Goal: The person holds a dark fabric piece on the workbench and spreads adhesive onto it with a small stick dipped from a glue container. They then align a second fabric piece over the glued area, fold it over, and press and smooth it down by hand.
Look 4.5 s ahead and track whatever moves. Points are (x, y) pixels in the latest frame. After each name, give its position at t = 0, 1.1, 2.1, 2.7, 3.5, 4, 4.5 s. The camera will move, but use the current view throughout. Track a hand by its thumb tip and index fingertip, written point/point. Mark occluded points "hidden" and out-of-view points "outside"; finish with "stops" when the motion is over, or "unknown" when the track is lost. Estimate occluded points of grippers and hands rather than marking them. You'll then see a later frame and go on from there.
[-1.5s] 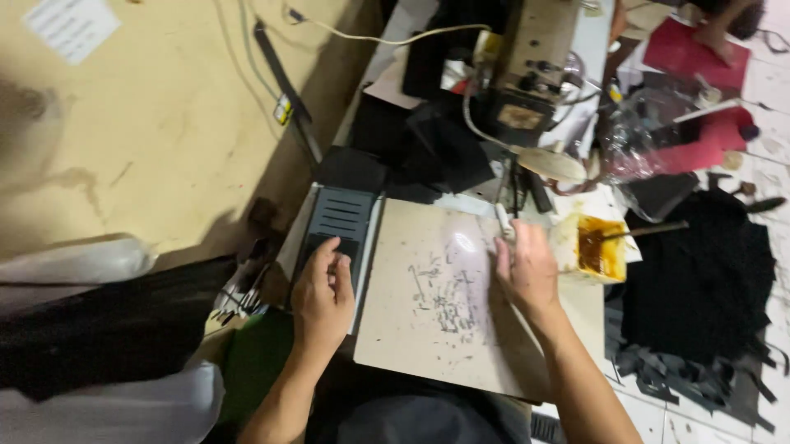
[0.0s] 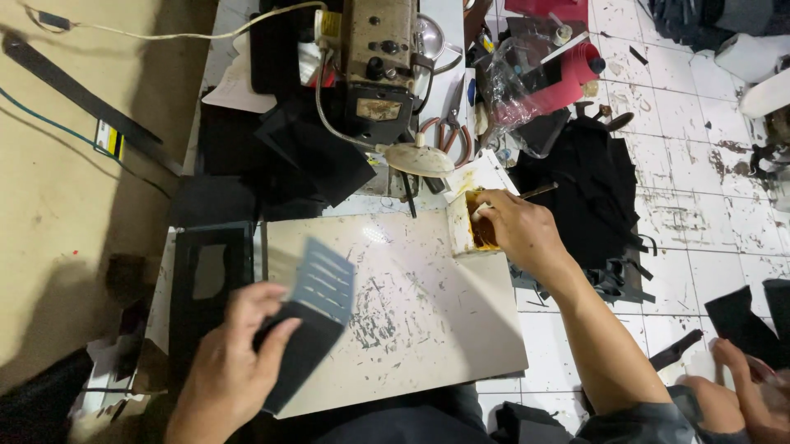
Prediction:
slotted blue-grey wallet panel with black lining: (309, 318) (351, 303) stops
small white glue stick: (481, 211) (384, 284) (353, 271) (360, 293) (358, 292) (356, 283) (363, 306)
left hand: (293, 331)/(271, 286) (353, 299)/(338, 276) (343, 295)/(337, 275) stops
right hand: (486, 211)/(482, 197) (399, 274)/(390, 260) (359, 267)/(352, 261) (367, 287)/(355, 283) (366, 286)/(354, 285) (369, 277)/(353, 278) (374, 304)/(360, 303)

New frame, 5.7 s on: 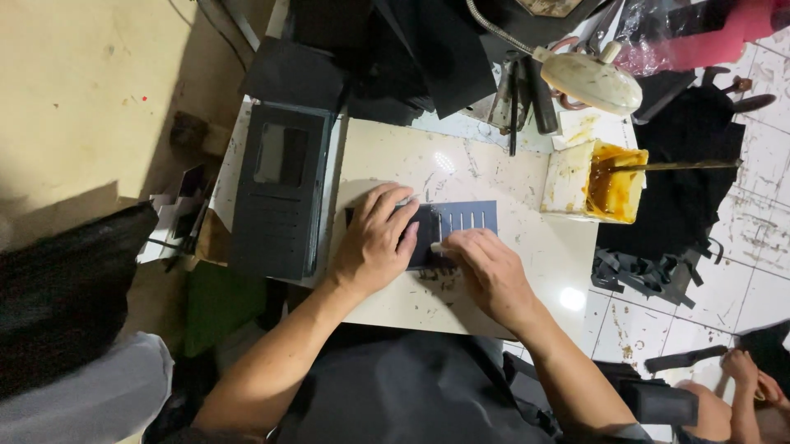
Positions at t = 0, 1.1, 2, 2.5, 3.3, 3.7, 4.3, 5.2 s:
slotted blue-grey wallet panel with black lining: (425, 236) (427, 235) (438, 233) (447, 228) (447, 226) (445, 226) (442, 226) (448, 241)
small white glue stick: (441, 248) (493, 259) (634, 206) (496, 225) (485, 224) (478, 252) (474, 264) (614, 203)
left hand: (418, 221)/(419, 201) (413, 232)/(411, 204) (423, 246)/(398, 192) (436, 258)/(421, 174) (431, 258)/(419, 172) (429, 257)/(417, 171) (429, 256)/(415, 169) (407, 210)/(423, 168)
right hand: (457, 250)/(440, 241) (502, 259)/(492, 251) (647, 201)/(642, 190) (508, 218)/(502, 207) (494, 227)/(487, 214) (484, 258)/(475, 248) (483, 267)/(474, 258) (622, 198)/(615, 190)

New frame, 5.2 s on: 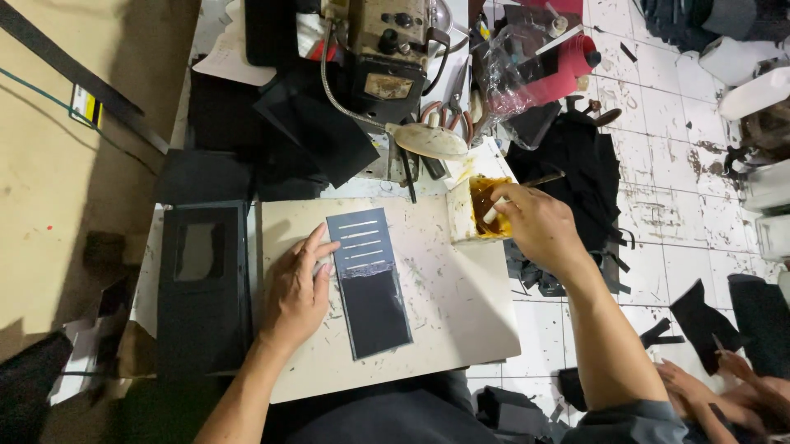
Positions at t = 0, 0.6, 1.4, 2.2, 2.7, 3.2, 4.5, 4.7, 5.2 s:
slotted blue-grey wallet panel with black lining: (369, 281) (371, 268) (367, 262) (376, 273) (373, 272) (367, 264) stops
small white glue stick: (495, 211) (363, 277) (336, 283) (489, 192) (483, 243) (341, 261) (396, 176) (395, 187) (401, 195)
left hand: (326, 264)/(327, 224) (333, 251)/(324, 212) (335, 250)/(319, 209) (341, 255)/(332, 211) (341, 252)/(332, 213) (338, 249)/(323, 207) (325, 241)/(310, 211) (320, 238)/(307, 211) (213, 155)/(190, 127)
right hand: (499, 205)/(492, 200) (379, 269)/(369, 269) (351, 282)/(344, 277) (488, 187)/(488, 183) (499, 236)/(487, 231) (354, 257)/(343, 250) (405, 207)/(395, 189) (401, 226)/(393, 203) (438, 254)/(435, 239)

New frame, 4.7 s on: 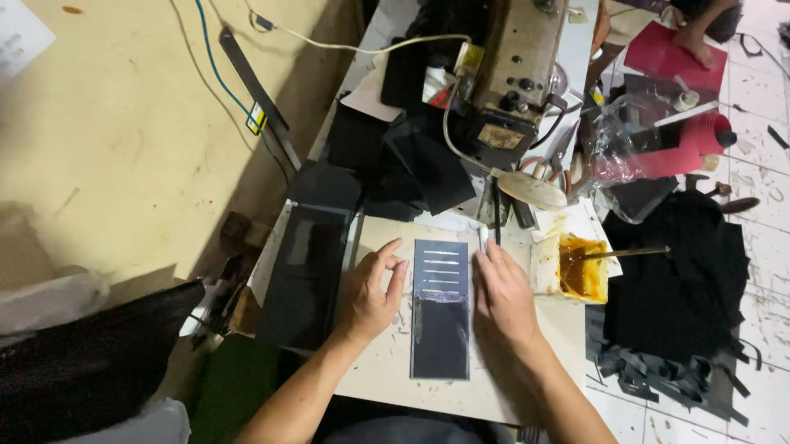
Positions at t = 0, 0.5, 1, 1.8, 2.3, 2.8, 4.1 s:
black fabric lining piece: (326, 185) (326, 185) (326, 185) (326, 187) (433, 343) (460, 377) (432, 337)
left hand: (406, 266)/(402, 240) (339, 175)/(330, 150) (336, 155)/(344, 137) (304, 188)/(311, 189) (425, 373)/(435, 358) (449, 388)/(452, 347) (418, 317)/(405, 331)
right hand: (479, 273)/(476, 250) (511, 312)/(512, 295) (489, 325)/(491, 303) (476, 321)/(479, 299) (457, 367)/(454, 365) (491, 380)/(487, 381) (453, 312)/(464, 321)

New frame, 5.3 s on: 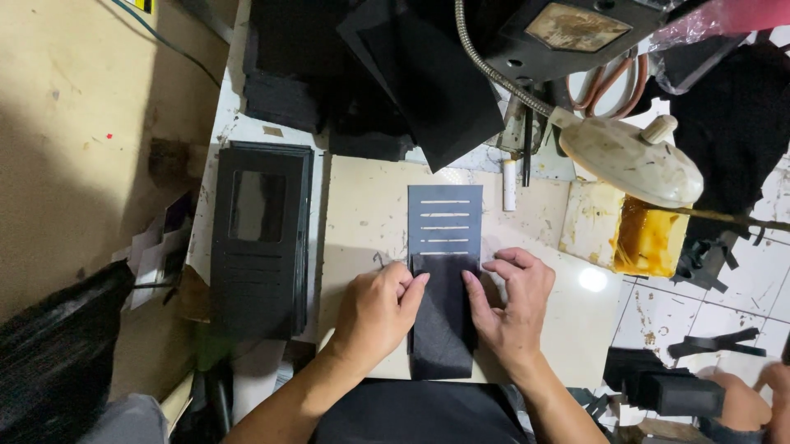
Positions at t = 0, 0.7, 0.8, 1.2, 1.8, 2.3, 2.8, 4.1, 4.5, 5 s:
slotted blue-grey wallet panel with black lining: (443, 250) (443, 250) (443, 250) (443, 250) (443, 250) (443, 250) (443, 250) (448, 252) (457, 293) (440, 274)
small white glue stick: (509, 185) (509, 185) (509, 185) (509, 185) (509, 185) (509, 185) (509, 185) (509, 185) (527, 174) (699, 253)
black fabric lining piece: (442, 314) (442, 314) (443, 315) (440, 315) (444, 320) (443, 326) (442, 325) (449, 328) (411, 359) (381, 289)
left hand: (424, 280)/(405, 299) (424, 278)/(405, 296) (425, 277)/(406, 295) (420, 277)/(398, 297) (435, 305)/(431, 274) (399, 278)/(418, 260) (411, 274)/(433, 254) (458, 285)/(437, 242) (449, 316)/(466, 275) (450, 272)/(467, 232)
right hand: (462, 271)/(484, 265) (471, 270)/(483, 255) (475, 266)/(502, 242) (462, 261)/(514, 222) (470, 253)/(536, 208) (429, 264)/(485, 215) (456, 262)/(516, 205) (500, 254)/(500, 220) (517, 201)/(523, 184) (679, 250)/(687, 228)

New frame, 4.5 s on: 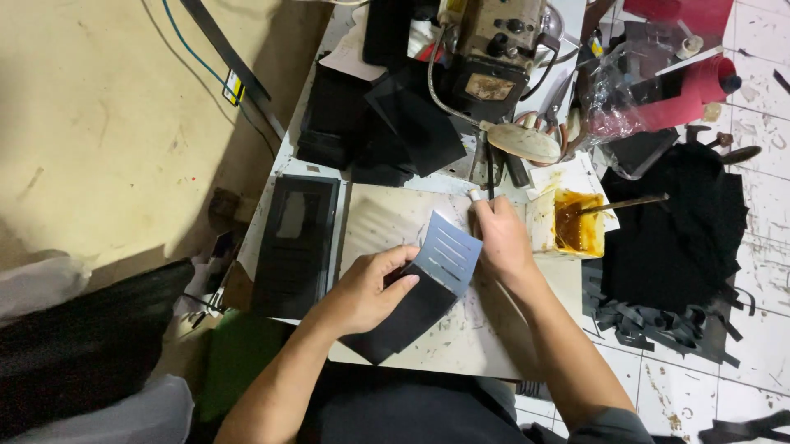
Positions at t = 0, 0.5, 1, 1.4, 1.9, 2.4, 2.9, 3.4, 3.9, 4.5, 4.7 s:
small white glue stick: (476, 197) (585, 222) (561, 211) (577, 234) (443, 251) (437, 245) (436, 282) (437, 250) (433, 281) (434, 276) (435, 302)
black fabric lining piece: (395, 318) (374, 289) stops
left hand: (421, 279)/(432, 252) (427, 273)/(439, 243) (414, 286)/(408, 251) stops
right hand: (476, 222)/(478, 209) (581, 230)/(582, 214) (562, 216)/(558, 207) (588, 232)/(578, 221) (452, 253)/(444, 243) (447, 245)/(442, 235) (452, 287)/(436, 274) (447, 250)/(440, 239) (446, 280)/(433, 270) (445, 278)/(433, 269) (450, 304)/(435, 294)

